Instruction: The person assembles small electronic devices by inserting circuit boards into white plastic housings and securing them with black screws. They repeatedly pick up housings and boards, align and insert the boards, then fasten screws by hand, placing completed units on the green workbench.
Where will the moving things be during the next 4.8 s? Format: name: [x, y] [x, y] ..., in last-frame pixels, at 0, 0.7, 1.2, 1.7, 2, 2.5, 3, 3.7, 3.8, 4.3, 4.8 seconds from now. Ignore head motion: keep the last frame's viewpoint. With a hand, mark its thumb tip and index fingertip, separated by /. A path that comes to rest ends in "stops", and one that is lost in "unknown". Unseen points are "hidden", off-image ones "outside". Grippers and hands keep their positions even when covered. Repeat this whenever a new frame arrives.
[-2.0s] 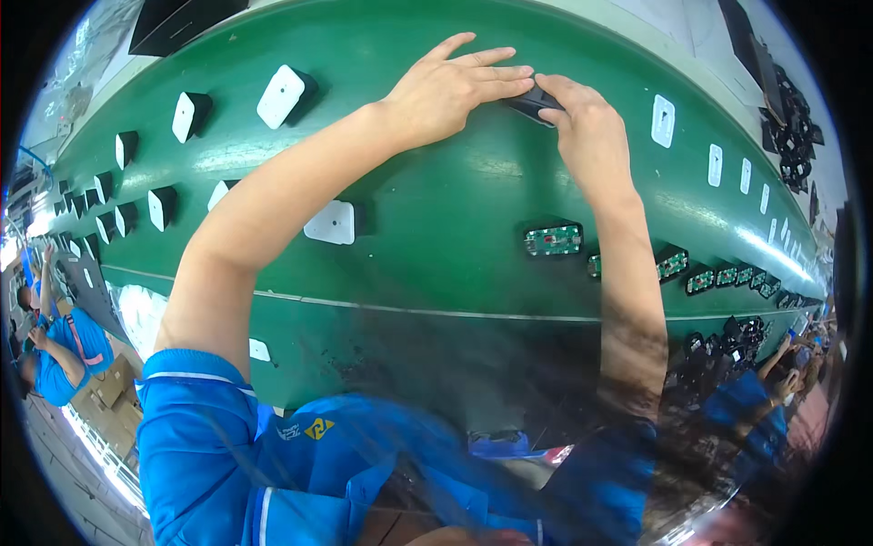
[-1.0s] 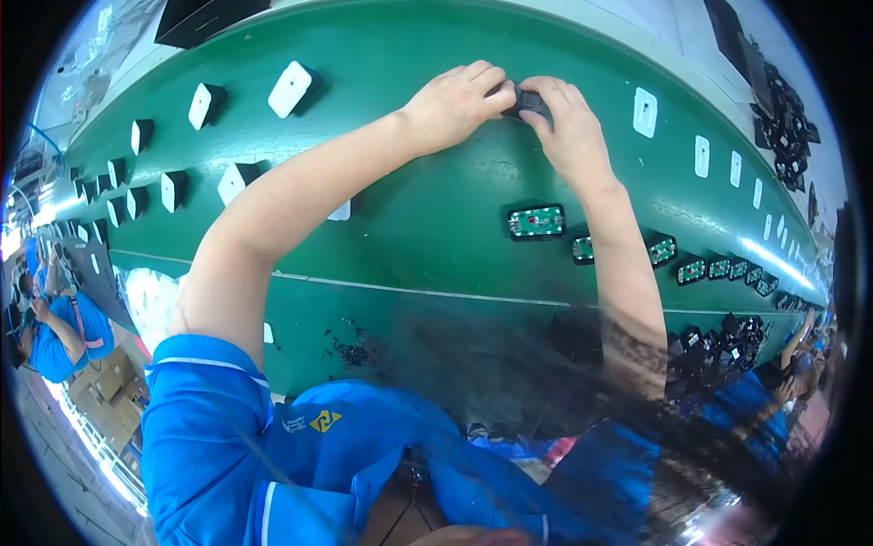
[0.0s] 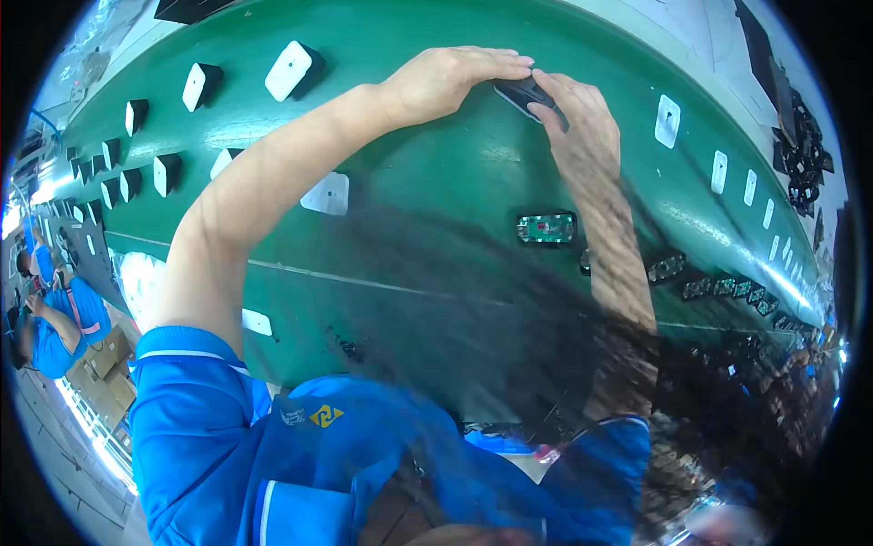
black housing with circuit board: [524, 94] [546, 64] [416, 82] [434, 81] stops
white plastic cover: [517, 106] [543, 76] [420, 71] [428, 73] stops
black housing with circuit board: [547, 228] [547, 228] [564, 204] [656, 189] [663, 191] [664, 147] [650, 146] [649, 152] [646, 152] [654, 155] [660, 155]
white plastic cover: [667, 120] [667, 120] [667, 120] [667, 120] [664, 105] [646, 144] [636, 150] [637, 155] [634, 154] hidden hidden
left hand: [481, 75]/[524, 67] [527, 76]/[526, 48] [414, 69]/[386, 59] [666, 132]/[625, 74] [648, 117]/[651, 78] [617, 122]/[654, 109] [595, 117]/[643, 126] [593, 117]/[645, 130] [594, 119]/[645, 130] [593, 119]/[649, 135] [623, 147]/[650, 129]
right hand: [538, 106]/[540, 76] [553, 97]/[572, 66] [542, 208]/[552, 177] [663, 180]/[679, 175] [651, 199]/[666, 181] [662, 155]/[672, 135] [642, 152]/[654, 131] [644, 155]/[654, 135] [640, 156]/[651, 134] [647, 157]/[658, 137] [648, 149]/[656, 126]

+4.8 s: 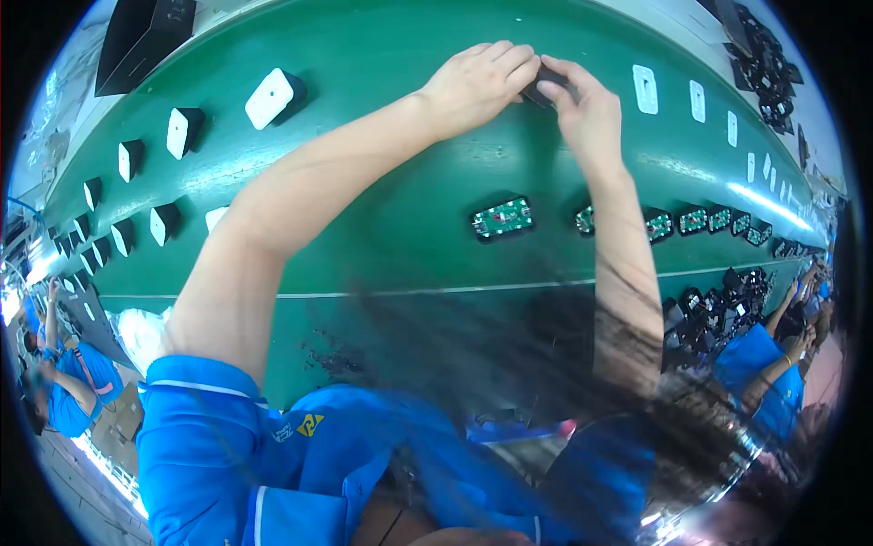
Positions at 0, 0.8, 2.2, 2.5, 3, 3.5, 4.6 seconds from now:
black housing with circuit board: [544, 86] hidden [440, 86] [440, 86] [440, 86] [440, 86] hidden
black housing with circuit board: [587, 220] [629, 210] [534, 484] [536, 459] [574, 420] [697, 208] [632, 60]
white plastic cover: [645, 89] [645, 89] [645, 89] [645, 89] [645, 89] [645, 89] [605, 53]
left hand: [514, 94]/[538, 64] [422, 46]/[391, 7] [522, 470]/[539, 395] [521, 458]/[548, 405] [553, 379]/[565, 374] [638, 110]/[591, 74] [562, 29]/[614, 17]
right hand: [542, 86]/[546, 59] [605, 219]/[637, 199] [539, 441]/[550, 442] [550, 418]/[560, 403] [584, 389]/[630, 317] [704, 198]/[678, 182] [633, 78]/[640, 53]

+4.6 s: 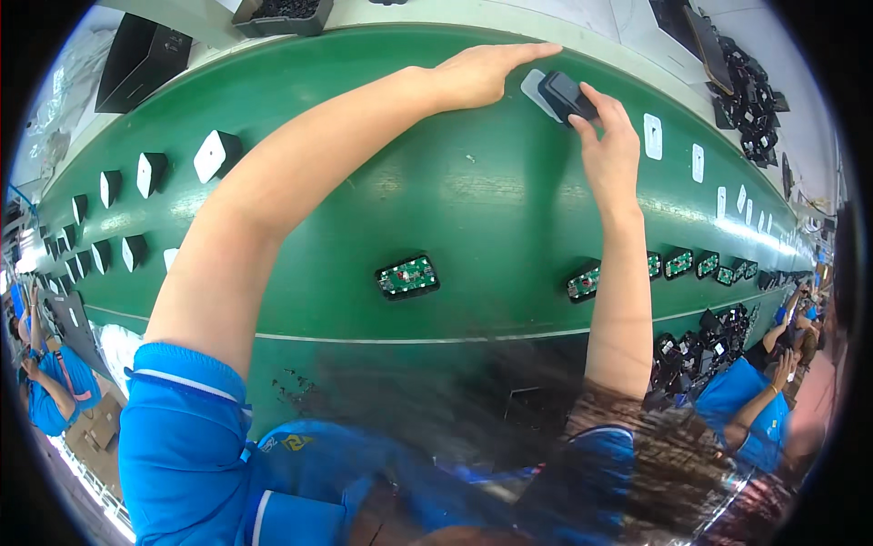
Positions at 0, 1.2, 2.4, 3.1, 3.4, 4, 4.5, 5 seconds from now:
black housing with circuit board: [566, 98] hidden [499, 88] stops
white plastic cover: [540, 93] [524, 86] [498, 73] stops
black housing with circuit board: [406, 277] [406, 277] [595, 207] [641, 153] [622, 143] stops
white plastic cover: [652, 136] [652, 136] [648, 137] [617, 147] [611, 155] stops
left hand: [497, 72]/[555, 52] [529, 81]/[501, 79] [647, 154]/[628, 108] [577, 124]/[632, 117] [561, 122]/[622, 124] [573, 121]/[625, 129] stops
right hand: [575, 117]/[582, 89] [472, 199]/[489, 159] [588, 222]/[606, 188] [645, 167]/[657, 147] [623, 151]/[633, 132] stops

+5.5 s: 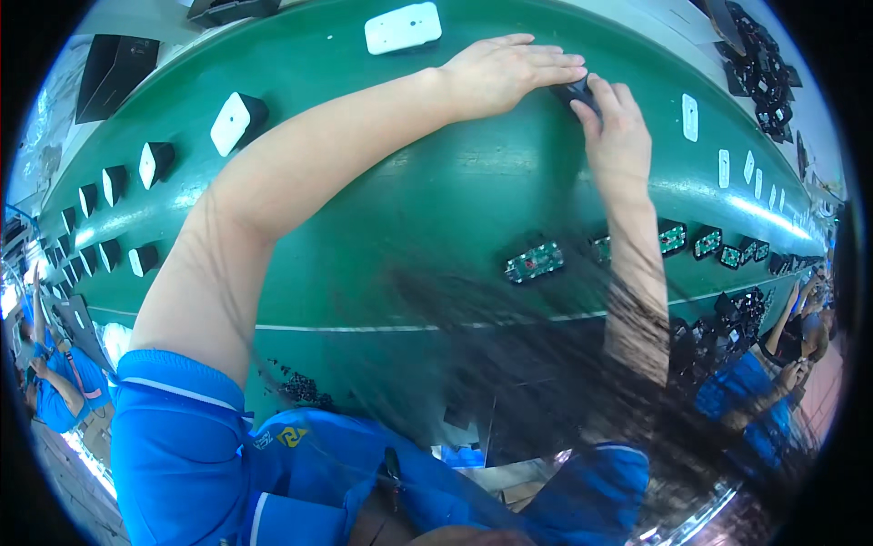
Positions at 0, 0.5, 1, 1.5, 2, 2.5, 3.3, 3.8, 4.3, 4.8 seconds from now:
black housing with circuit board: [577, 94] [593, 95] [418, 129] hidden hidden hidden hidden hidden hidden hidden
white plastic cover: [578, 104] [589, 108] [416, 115] [364, 100] stops
black housing with circuit board: hidden hidden hidden [479, 408] [479, 408] [479, 408] [369, 462] [342, 465] [377, 423] hidden
left hand: [515, 72]/[583, 71] [573, 100]/[570, 79] [410, 117]/[379, 114] [336, 194]/[303, 143] [299, 433]/[318, 430] [458, 406]/[455, 367] [343, 497]/[380, 485] [309, 494]/[339, 482] [348, 442]/[361, 426] [182, 390]/[171, 387]
right hand: [576, 103]/[589, 80] [601, 80]/[606, 58] [631, 317]/[627, 263] [414, 435]/[409, 429] [390, 389]/[385, 387] [402, 367]/[399, 365] [372, 498]/[372, 503] [325, 496]/[327, 500] [342, 459]/[356, 452] [503, 366]/[517, 328]

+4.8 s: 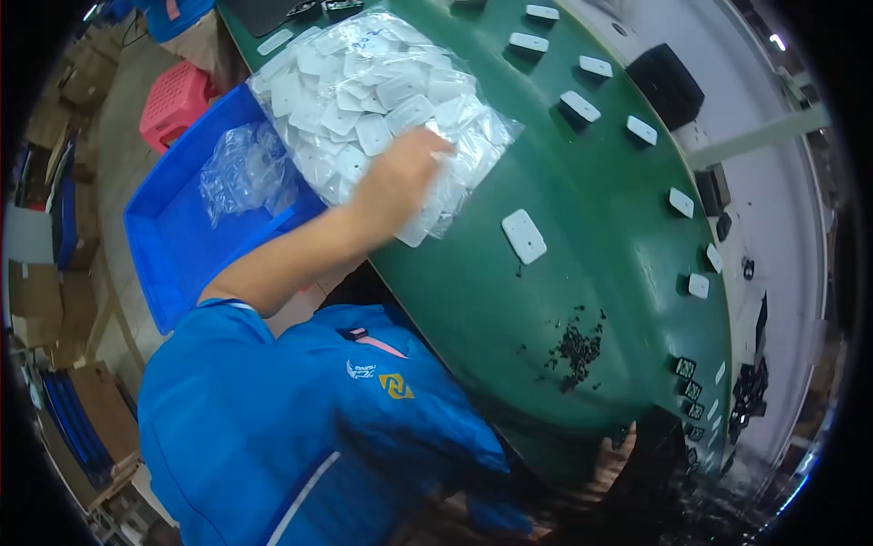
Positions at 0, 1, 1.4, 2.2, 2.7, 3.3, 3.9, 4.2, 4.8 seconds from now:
clear bag of white covers: [382, 116] [368, 102] [374, 122] stops
white plastic cover: [524, 236] [524, 236] [524, 236] [562, 247] stops
white plastic cover: hidden [415, 215] [436, 219] [435, 234] [502, 291] [486, 264] [524, 311] [531, 315] [544, 313]
left hand: [441, 173]/[445, 152] [376, 160]/[374, 130] [428, 254]/[435, 205] [431, 251]/[442, 209] [509, 284]/[532, 268] [481, 253]/[489, 242] [517, 302]/[534, 293] [515, 313]/[531, 314] [521, 316]/[527, 314]
right hand: [606, 445]/[632, 425] [512, 55]/[512, 60] [578, 184]/[591, 181] [529, 268]/[550, 265] [546, 290]/[547, 289] [527, 280]/[535, 279] [545, 314]/[547, 310] [532, 325]/[536, 325] [529, 321]/[537, 324]

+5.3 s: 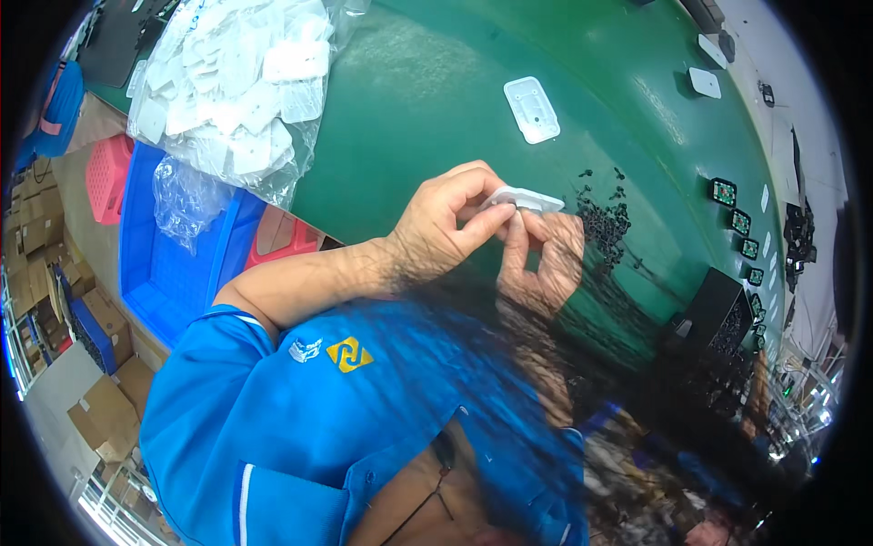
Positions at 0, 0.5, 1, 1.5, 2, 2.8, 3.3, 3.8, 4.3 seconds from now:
black housing with circuit board: [723, 192] [723, 192] [723, 192] [713, 174] [583, 132] [490, 250] [476, 253] [491, 302] [509, 210]
white plastic cover: [525, 201] [512, 221] [505, 197] [439, 154] [442, 147] [441, 157] [441, 157] [441, 157] [455, 156]
small black fastener: [509, 209] [505, 218] [501, 192] [440, 145] [446, 140] [447, 151] [447, 151] [447, 151] [458, 154]
left hand: [503, 213]/[507, 209] [497, 224]/[506, 217] [471, 174]/[478, 164] [428, 119]/[446, 115] [457, 191]/[441, 116] [477, 275]/[526, 201] [469, 292]/[519, 206] [461, 321]/[532, 250] [427, 172]/[461, 129]
right hand: [511, 216]/[523, 217] [509, 226]/[525, 221] [495, 214]/[512, 207] [708, 187]/[721, 163] [568, 168]/[619, 127] [524, 252]/[521, 224] [511, 249]/[513, 239] [544, 283]/[489, 248] [533, 230]/[540, 193]

